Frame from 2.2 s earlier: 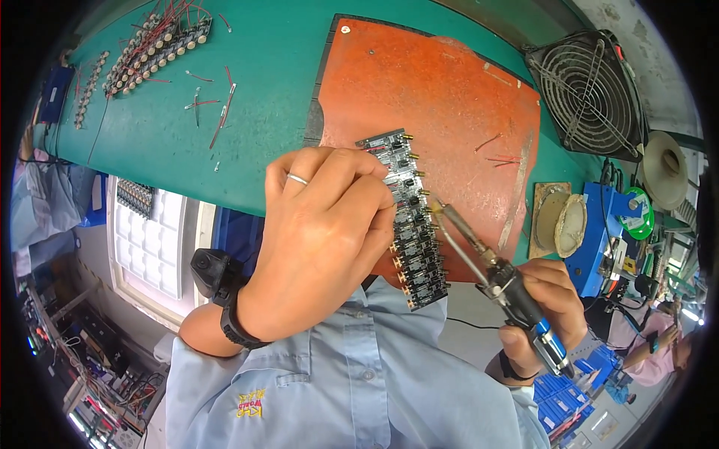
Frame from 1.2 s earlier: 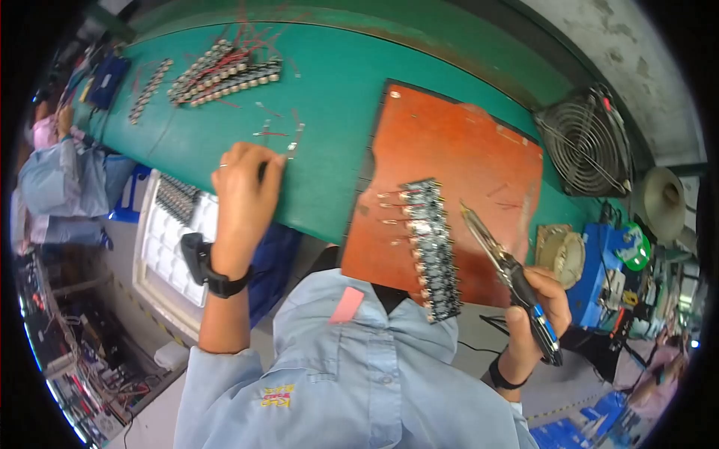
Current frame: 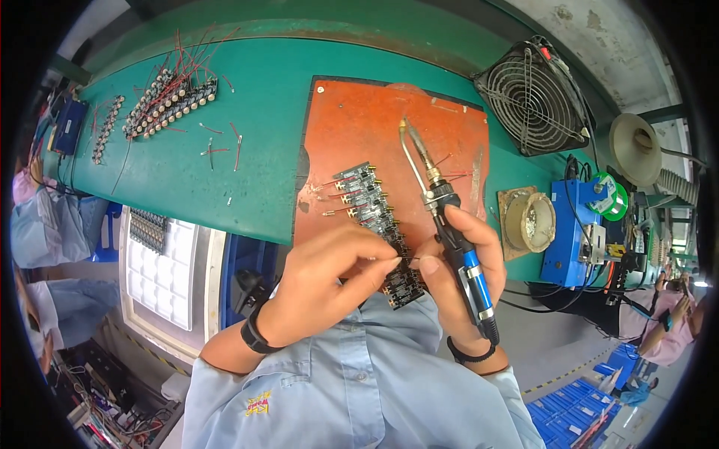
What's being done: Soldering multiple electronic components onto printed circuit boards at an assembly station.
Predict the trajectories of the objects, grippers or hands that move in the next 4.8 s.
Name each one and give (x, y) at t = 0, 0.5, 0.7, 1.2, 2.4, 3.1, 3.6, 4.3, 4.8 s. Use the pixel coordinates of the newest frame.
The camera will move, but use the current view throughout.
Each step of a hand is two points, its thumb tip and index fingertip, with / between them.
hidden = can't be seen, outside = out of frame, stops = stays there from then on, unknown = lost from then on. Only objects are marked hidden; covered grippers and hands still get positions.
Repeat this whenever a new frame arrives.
black and blue soldering iron: (449, 224) (434, 233) (451, 231) (437, 235) (492, 259) (461, 295) (459, 294) (471, 289) (489, 251)
small component with red leads: (406, 258) (406, 272) (402, 271) (407, 272) hidden hidden hidden (372, 230) (351, 237)
left hand: (387, 268)/(386, 254) (383, 278)/(391, 267) (382, 277)/(387, 266) (386, 280)/(391, 270) (357, 249)/(358, 244) unknown
right hand: (418, 265)/(442, 211) (413, 271)/(433, 217) (424, 268)/(447, 217) (415, 272)/(432, 219) (477, 308)/(506, 252) (449, 323)/(470, 284) (446, 323)/(467, 281) (457, 331)/(481, 279) (492, 285)/(507, 242)

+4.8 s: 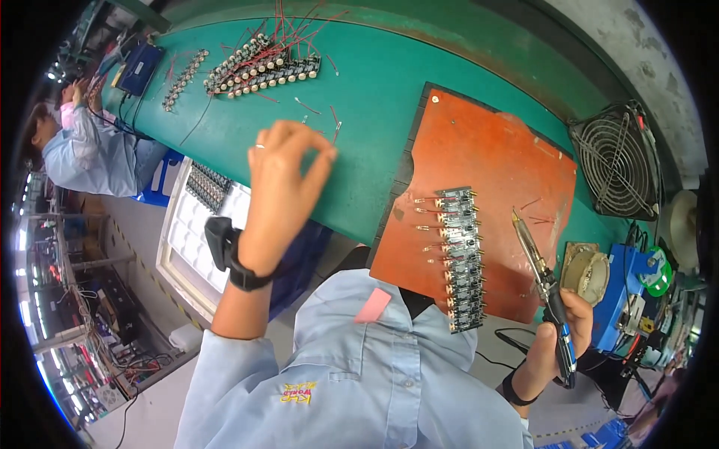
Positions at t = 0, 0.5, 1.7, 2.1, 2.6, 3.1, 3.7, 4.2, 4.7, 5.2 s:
black and blue soldering iron: (549, 296) (546, 291) (506, 280) (525, 280) (538, 289) (518, 344) (509, 341) (527, 352) (544, 309) (543, 291)
small component with red leads: (336, 132) (339, 140) (468, 311) (467, 301) (454, 287) (455, 280) (456, 271) (449, 270) (442, 269) (434, 268)
small component with red leads: (302, 129) (302, 129) (302, 129) (302, 129) (302, 129) (302, 129) (302, 129) (302, 129) (302, 129) (349, 171)
left hand: (331, 158)/(326, 153) (349, 156)/(348, 139) (446, 312)/(458, 305) (447, 303)/(453, 294) (436, 290)/(441, 286) (435, 269)/(439, 267) (434, 273)/(437, 268) (436, 273)/(438, 268) (441, 269)/(445, 266) (295, 126)/(286, 124)
right hand: (545, 330)/(565, 292) (537, 325)/(555, 284) (472, 307)/(500, 278) (493, 311)/(523, 279) (510, 330)/(543, 284) (501, 373)/(533, 338) (491, 367)/(522, 334) (499, 379)/(536, 343) (532, 354)/(560, 308) (535, 322)/(556, 288)

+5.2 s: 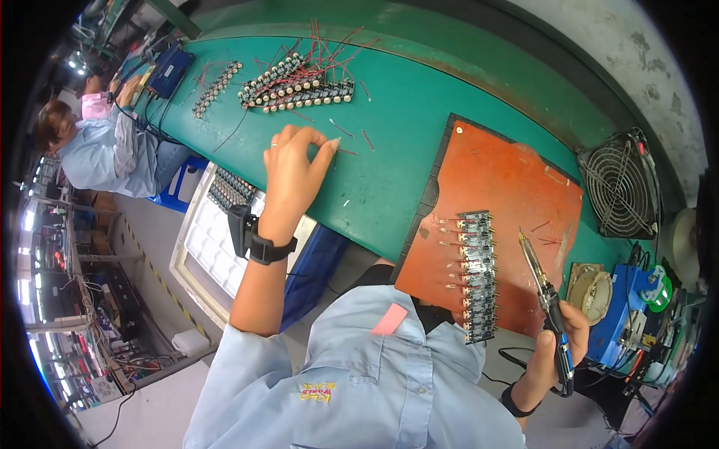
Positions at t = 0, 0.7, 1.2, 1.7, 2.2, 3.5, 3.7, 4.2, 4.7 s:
black and blue soldering iron: (550, 309) (538, 297) (514, 302) (516, 306) (524, 310) (519, 363) (518, 360) (535, 370) (550, 349)
small component with red leads: (387, 196) (472, 285) (484, 330) (484, 329) (484, 324) (476, 300) (477, 298) (479, 299) hidden
left hand: (332, 148)/(323, 146) (467, 267)/(466, 256) (462, 327)/(471, 322) (463, 328)/(471, 321) (464, 324)/(469, 318) (458, 302)/(460, 299) (457, 301)/(460, 298) (457, 304)/(463, 299) (461, 296)/(470, 285)
right hand: (544, 336)/(562, 306) (523, 327)/(543, 287) (489, 327)/(521, 297) (491, 325)/(521, 300) (498, 338)/(527, 308) (502, 388)/(531, 360) (501, 387)/(530, 357) (509, 401)/(545, 364) (534, 379)/(563, 344)

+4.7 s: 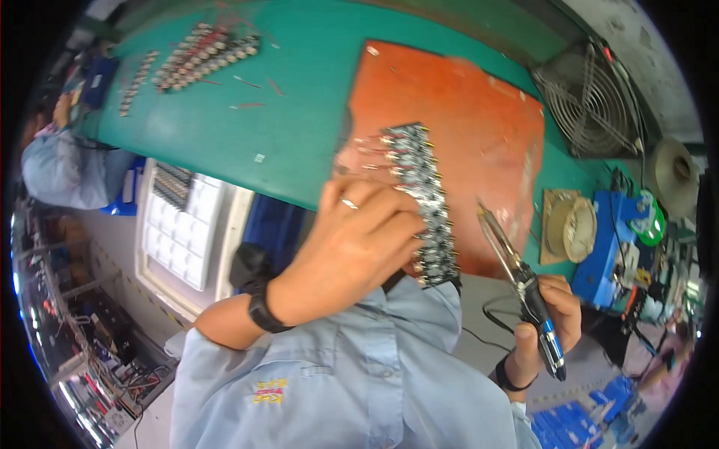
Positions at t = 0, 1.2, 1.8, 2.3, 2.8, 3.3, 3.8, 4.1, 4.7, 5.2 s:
black and blue soldering iron: (530, 296) (489, 229) (483, 250) (550, 246) (545, 244) (543, 254) (496, 250) (530, 262) (514, 304) (499, 300)
black circuit board strip: (425, 202) (427, 182) stops
small component with red leads: (248, 106) (449, 267) (437, 294) (269, 137) (273, 135) (432, 248) (444, 263) (421, 263) (425, 243) (429, 228)
left hand: (408, 242)/(414, 227) (434, 267)/(443, 259) (418, 292)/(424, 282) (271, 143)/(273, 146) (278, 136)/(278, 137) (420, 248)/(419, 244) (424, 265)/(423, 259) (406, 266)/(404, 263) (409, 232)/(407, 228) (409, 232)/(409, 227)
right hand: (515, 335)/(546, 289) (459, 268)/(489, 221) (445, 299)/(485, 254) (535, 283)/(558, 236) (530, 273)/(553, 228) (527, 290)/(546, 235) (473, 306)/(498, 236) (501, 304)/(535, 246) (495, 338)/(530, 294) (482, 332)/(513, 293)

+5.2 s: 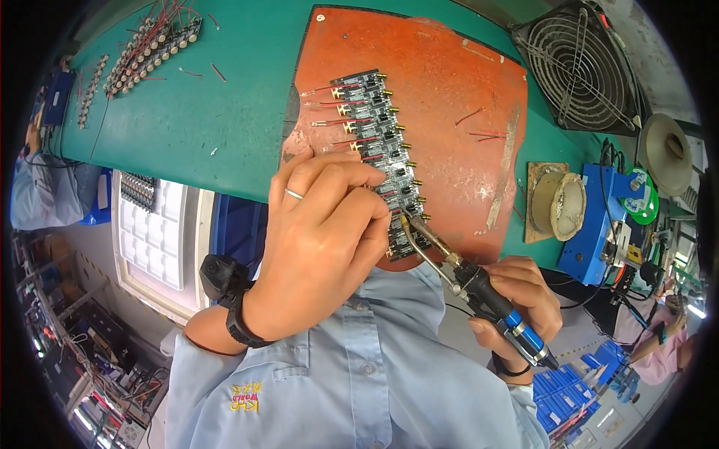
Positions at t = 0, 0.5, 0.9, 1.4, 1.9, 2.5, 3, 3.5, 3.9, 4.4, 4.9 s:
black and blue soldering iron: (480, 290) (474, 296) (511, 289) (536, 277) (535, 301) (547, 305) (564, 262) (548, 235) (525, 231) (524, 239) (523, 247)
small component with red leads: (393, 214) (394, 214) (381, 219) (363, 225) (363, 225) (363, 225) hidden hidden hidden hidden hidden
short red wire: hidden hidden hidden hidden hidden hidden (209, 23) (209, 23) (209, 23) (220, 13) (248, 75)
short red wire: hidden hidden hidden hidden hidden hidden (195, 72) (195, 72) (203, 81) (213, 93) (225, 107)
left hand: (372, 219)/(370, 215) (373, 218)/(371, 214) (373, 218)/(373, 212) (263, 280)/(259, 281) (291, 276)/(304, 269) (303, 298)/(308, 295) (313, 326)/(314, 321) (236, 239)/(235, 238) (190, 80)/(185, 76) (235, 37)/(241, 30) (228, 113)/(233, 94)
right hand: (461, 324)/(495, 282) (457, 335)/(494, 288) (487, 333)/(529, 278) (521, 317)/(546, 259) (515, 337)/(547, 272) (526, 348)/(563, 280) (563, 299)/(587, 237) (543, 272)/(568, 214) (517, 274)/(542, 216) unknown

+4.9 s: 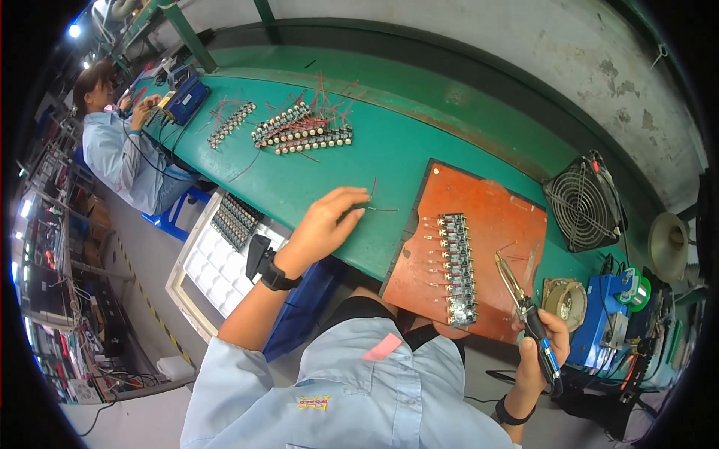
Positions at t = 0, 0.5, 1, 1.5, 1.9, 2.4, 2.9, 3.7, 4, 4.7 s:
black and blue soldering iron: (532, 323) (532, 326) (529, 327) (523, 328) (523, 330) (557, 334) (556, 340) (552, 323) (551, 320) (543, 314)
thin red wire: (506, 246) (506, 246) (506, 246) (506, 246) (506, 246) (506, 246) (498, 254) (240, 142) (205, 130) hidden
left hand: (360, 211)/(367, 200) (328, 151)/(326, 133) (355, 214)/(353, 207) (348, 235)/(343, 232) (392, 236)/(392, 227) (456, 280)/(456, 268) (488, 268)/(490, 261) (209, 168)/(204, 166) (203, 140)/(198, 137) (190, 152)/(189, 152)
right hand: (525, 340)/(540, 311) (524, 345)/(542, 315) (521, 345)/(538, 316) (516, 348)/(534, 319) (515, 349)/(533, 319) (548, 353)/(565, 326) (550, 360)/(563, 333) (551, 335)/(561, 315) (547, 333)/(559, 313) (542, 326)/(554, 305)

